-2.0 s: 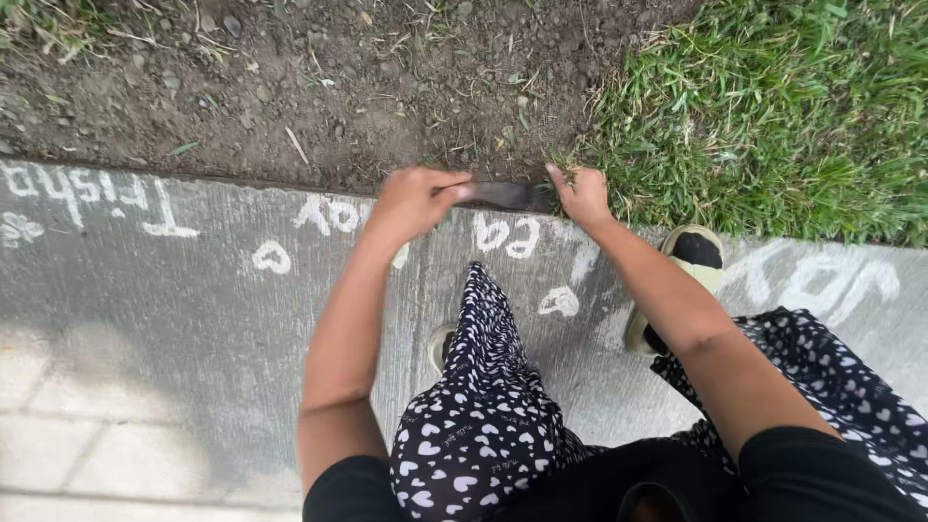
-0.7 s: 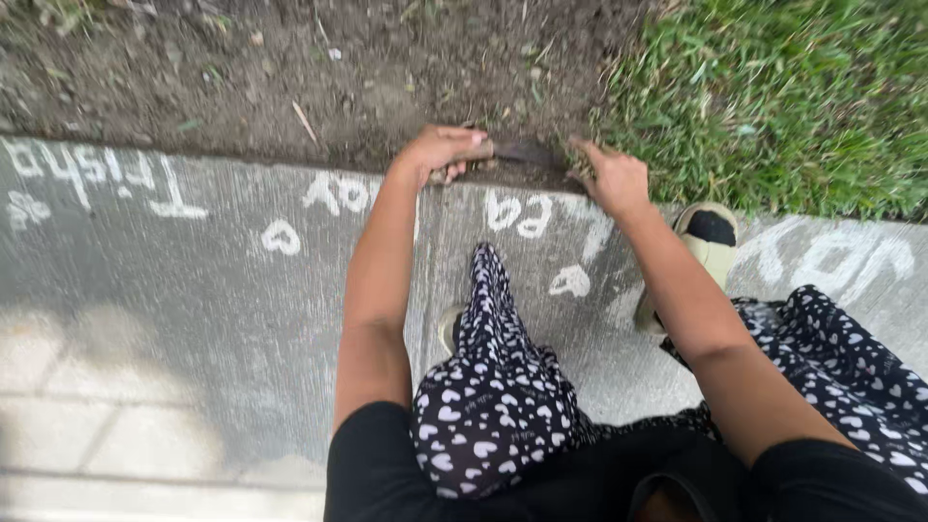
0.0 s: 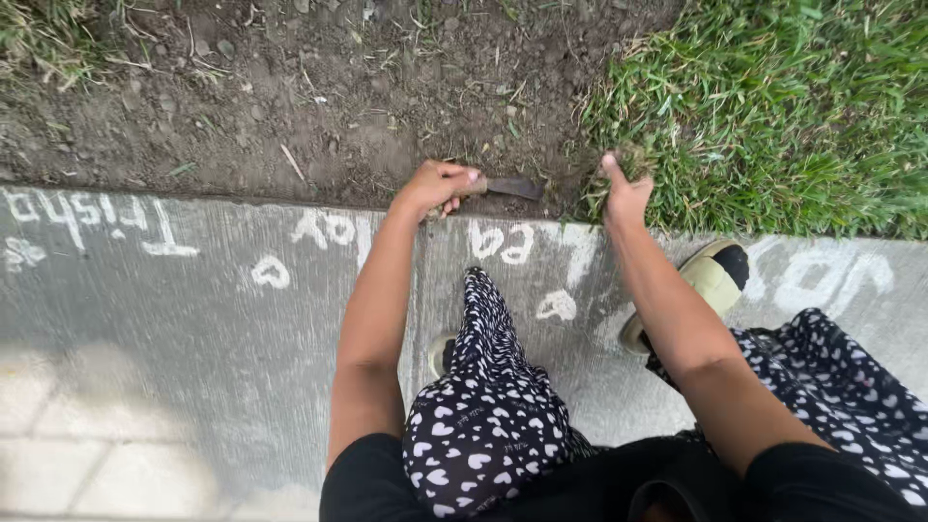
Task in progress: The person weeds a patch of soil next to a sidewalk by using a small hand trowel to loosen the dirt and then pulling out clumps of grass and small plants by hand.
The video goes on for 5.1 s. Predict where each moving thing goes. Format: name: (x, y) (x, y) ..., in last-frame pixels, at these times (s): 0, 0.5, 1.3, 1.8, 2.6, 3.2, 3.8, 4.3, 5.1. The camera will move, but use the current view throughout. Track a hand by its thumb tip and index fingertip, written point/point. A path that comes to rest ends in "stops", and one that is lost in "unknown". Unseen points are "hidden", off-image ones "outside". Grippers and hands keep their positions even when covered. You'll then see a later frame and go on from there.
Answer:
small metal hand trowel: (499, 186) (490, 195) (473, 181) (478, 186) (480, 186) (478, 187) (475, 191) (482, 198) (519, 240)
grass clump with soil: (624, 162) (556, 185) (661, 159) (576, 195) (586, 101) (533, 141) (539, 159) hidden hidden
left hand: (477, 176)/(482, 173) (474, 186)/(472, 177) (466, 205)/(458, 186) (473, 202)/(469, 188) (474, 195)/(461, 190) (472, 197)/(458, 189) (471, 203)/(457, 196) (481, 214)/(464, 197) (501, 261)/(491, 248)
right hand: (609, 157)/(623, 151) (561, 203)/(548, 158) (652, 173)/(651, 152) (589, 199)/(606, 197) (588, 117)/(590, 98) (531, 153)/(527, 141) (540, 160)/(538, 157) (625, 24)/(629, 15) (594, 136)/(596, 131)

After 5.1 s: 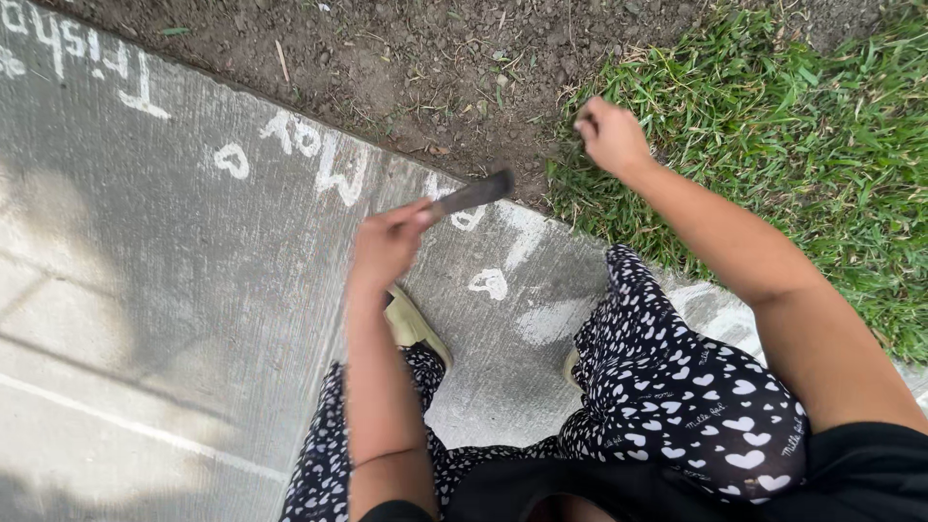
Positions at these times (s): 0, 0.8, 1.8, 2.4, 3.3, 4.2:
small metal hand trowel: (464, 197) (513, 186) (505, 176) (508, 167) (501, 195) (518, 182)
left hand: (439, 209)/(437, 196) (492, 208)/(489, 197) (484, 201)/(486, 191) (476, 188)/(471, 174) (465, 216)/(463, 200) (495, 212)/(498, 202)
right hand: (576, 129)/(580, 125) (543, 141)/(550, 134) (551, 115)/(551, 99) (674, 65)/(677, 58) (671, 137)/(680, 130) (574, 151)/(577, 142)

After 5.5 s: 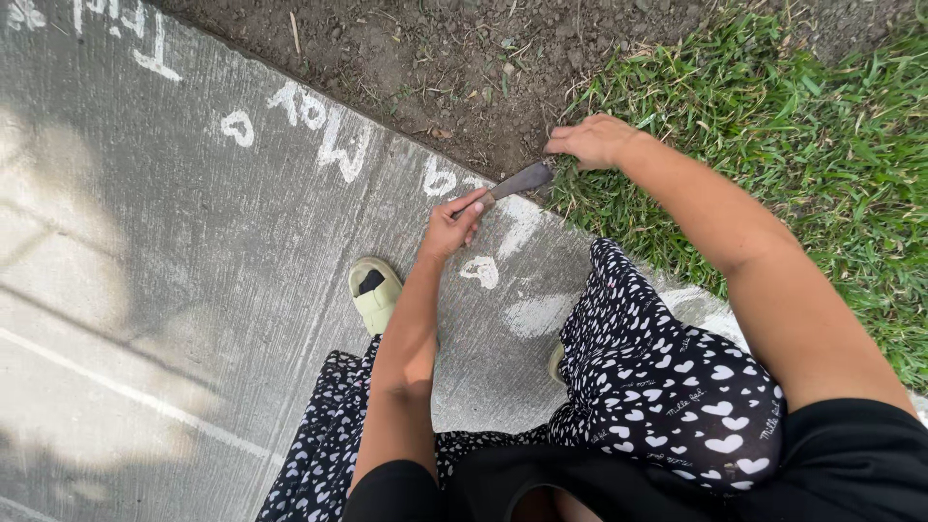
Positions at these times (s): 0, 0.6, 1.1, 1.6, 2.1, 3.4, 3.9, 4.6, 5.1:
small metal hand trowel: (510, 184) (506, 165) (502, 167) (494, 175) (532, 197) (525, 189) (529, 200) (538, 190) (527, 172)
small grass tuft: hidden hidden (578, 200) (578, 212) (577, 203) (580, 193) (580, 201) (632, 135) (670, 93)
left hand: (481, 206)/(484, 191) (504, 188)/(497, 171) (499, 187)/(492, 170) (491, 190)/(485, 170) (516, 198)/(515, 184) (507, 201)/(507, 189) (510, 206)/(516, 185) (511, 203)/(508, 190) (497, 178)/(497, 166)
right hand: (582, 169)/(547, 152) (546, 158)/(563, 163) (600, 160)/(613, 138) (580, 219)/(572, 212) (581, 203)/(582, 191) (608, 212)/(574, 184) (592, 203)/(576, 194) (613, 136)/(630, 137) (632, 139)/(640, 119)

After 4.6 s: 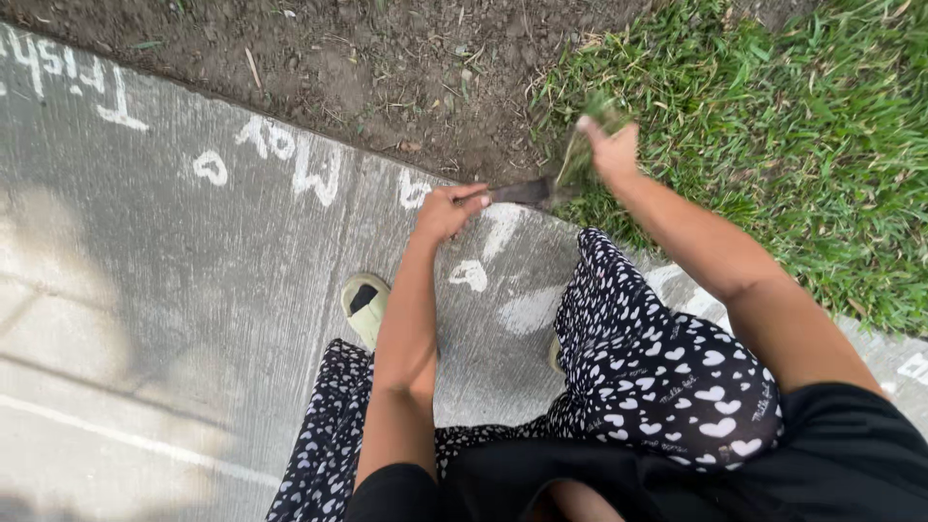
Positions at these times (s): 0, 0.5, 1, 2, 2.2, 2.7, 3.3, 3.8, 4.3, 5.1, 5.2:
small metal hand trowel: (510, 193) (496, 178) (488, 192) (478, 182) (459, 185) (529, 173) (540, 164) (541, 165) (547, 154) (416, 133) (483, 118)
small grass tuft: (594, 128) (622, 84) hidden hidden hidden hidden hidden hidden hidden hidden hidden
small grass tuft: hidden hidden (575, 189) (572, 187) (632, 166) (653, 145) hidden hidden hidden hidden hidden
small grass tuft with roots: hidden hidden hidden hidden hidden hidden (601, 149) (611, 160) (645, 144) (602, 161) (609, 145)
left hand: (486, 210)/(482, 196) (467, 187)/(467, 175) (463, 208)/(461, 194) (445, 204)/(442, 182) (429, 208)/(427, 184) (500, 187)/(501, 166) (515, 167)/(518, 155) (526, 165)/(526, 155) (526, 153)/(525, 141) (392, 159)/(388, 137) (445, 133)/(440, 119)
right hand: (576, 131)/(594, 129) (594, 132)/(599, 112) (571, 153)/(561, 145) (590, 194)/(581, 183) (660, 169)/(675, 161) (667, 158)/(676, 135) (608, 169)/(610, 147) (620, 170)/(616, 158) (646, 132)/(656, 140) (596, 173)/(599, 166) (597, 159)/(600, 148)

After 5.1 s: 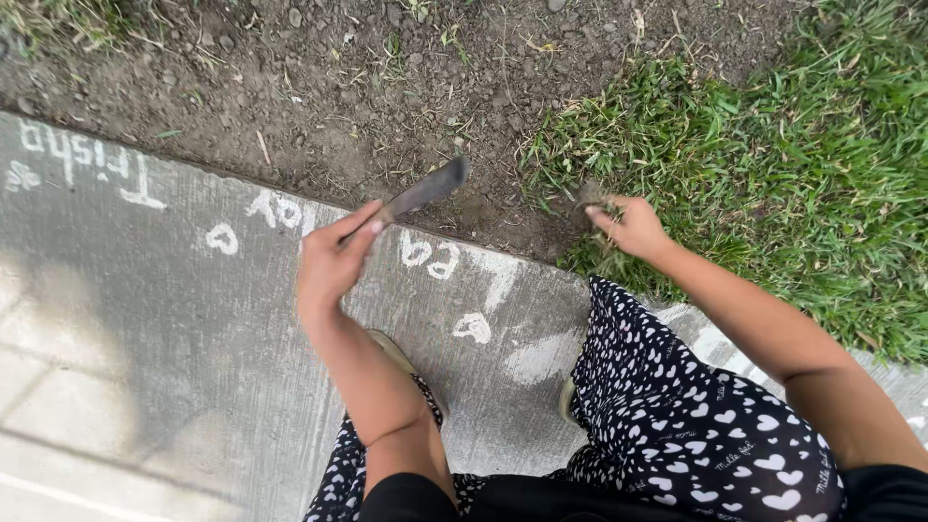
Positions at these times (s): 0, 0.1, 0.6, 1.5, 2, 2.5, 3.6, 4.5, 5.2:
small metal hand trowel: (413, 196) (477, 177) (467, 193) (494, 161) (490, 169) (476, 181) (500, 162) (512, 154) (491, 126)
leafy green grass clump: (548, 152) (548, 152) (548, 150) (561, 130) (550, 175) (464, 7) outside stops
thin grass tuft: hidden hidden hidden hidden hidden (552, 129) (555, 135) (569, 99) hidden
left hand: (392, 221)/(388, 201) (441, 193)/(436, 180) (441, 219)/(436, 204) (479, 162)/(476, 152) (465, 186)/(472, 178) (463, 214)/(450, 192) (476, 186)/(471, 175) (489, 171)/(497, 167) (487, 159)/(482, 142)
right hand: (590, 218)/(593, 211) (589, 205)/(591, 194) (549, 142)/(560, 130) (553, 121)/(585, 125) (545, 174)/(544, 158) (534, 6)/outside (544, 138)/(560, 142) (577, 90)/(576, 104) (537, 114)/(516, 95)

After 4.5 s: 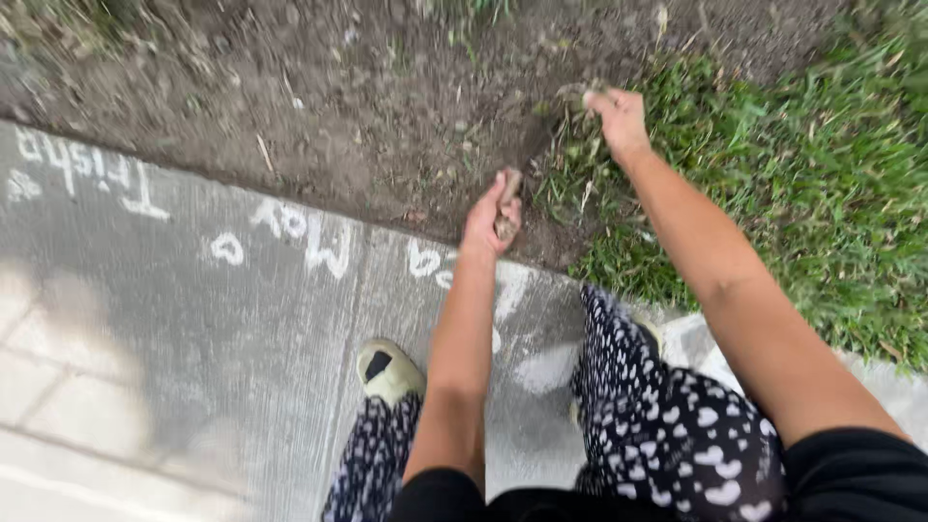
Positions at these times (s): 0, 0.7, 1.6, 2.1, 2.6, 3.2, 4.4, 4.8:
small metal hand trowel: (522, 162) (502, 141) (484, 137) (485, 138) (481, 141) (484, 144) (536, 181) (553, 160)
grass clump with dirt clod: hidden hidden hidden hidden hidden (636, 101) (613, 124) (621, 116)
left hand: (498, 181)/(507, 175) (498, 176)/(492, 158) (480, 151)/(470, 134) (487, 152)/(472, 140) (483, 156)/(471, 140) (487, 157)/(476, 152) (508, 214)/(506, 199) (536, 184)/(534, 167)
right hand: (591, 96)/(590, 109) (549, 123)/(527, 103) (575, 153)/(567, 126) (567, 129)/(584, 123) (557, 176)/(575, 174) (556, 95)/(566, 87) (597, 128)/(614, 139) (600, 123)/(623, 139)

